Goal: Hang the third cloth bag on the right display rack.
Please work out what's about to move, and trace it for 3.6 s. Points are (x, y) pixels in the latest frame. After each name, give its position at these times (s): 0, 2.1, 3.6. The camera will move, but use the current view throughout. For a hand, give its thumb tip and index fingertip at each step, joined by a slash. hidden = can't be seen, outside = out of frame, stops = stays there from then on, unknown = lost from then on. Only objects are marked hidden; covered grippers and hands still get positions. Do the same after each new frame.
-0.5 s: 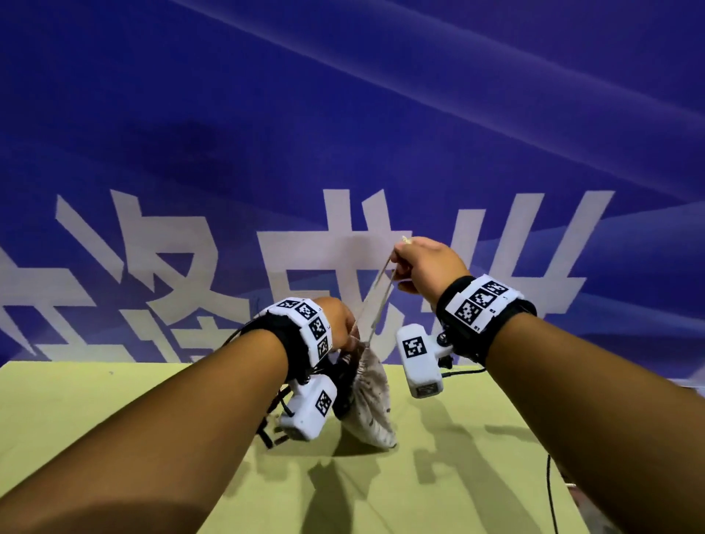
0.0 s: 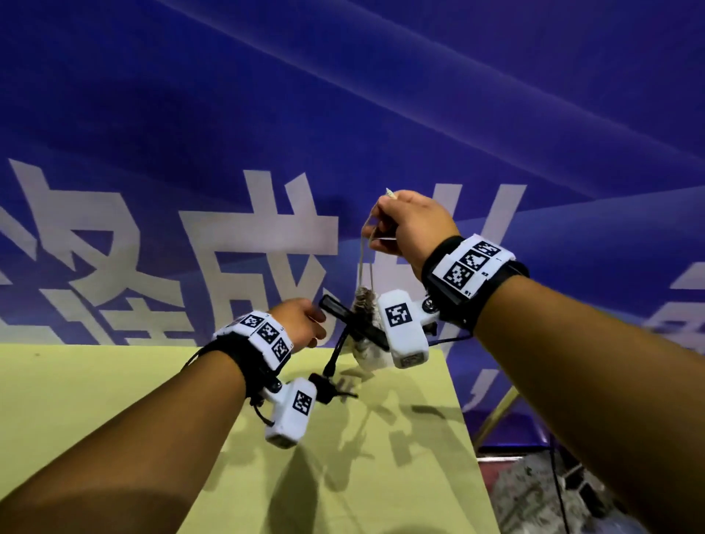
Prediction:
beige drawstring cloth bag: (368, 336) outside outside
left hand: (321, 333)/(325, 325) outside outside
right hand: (383, 201)/(378, 213) outside outside

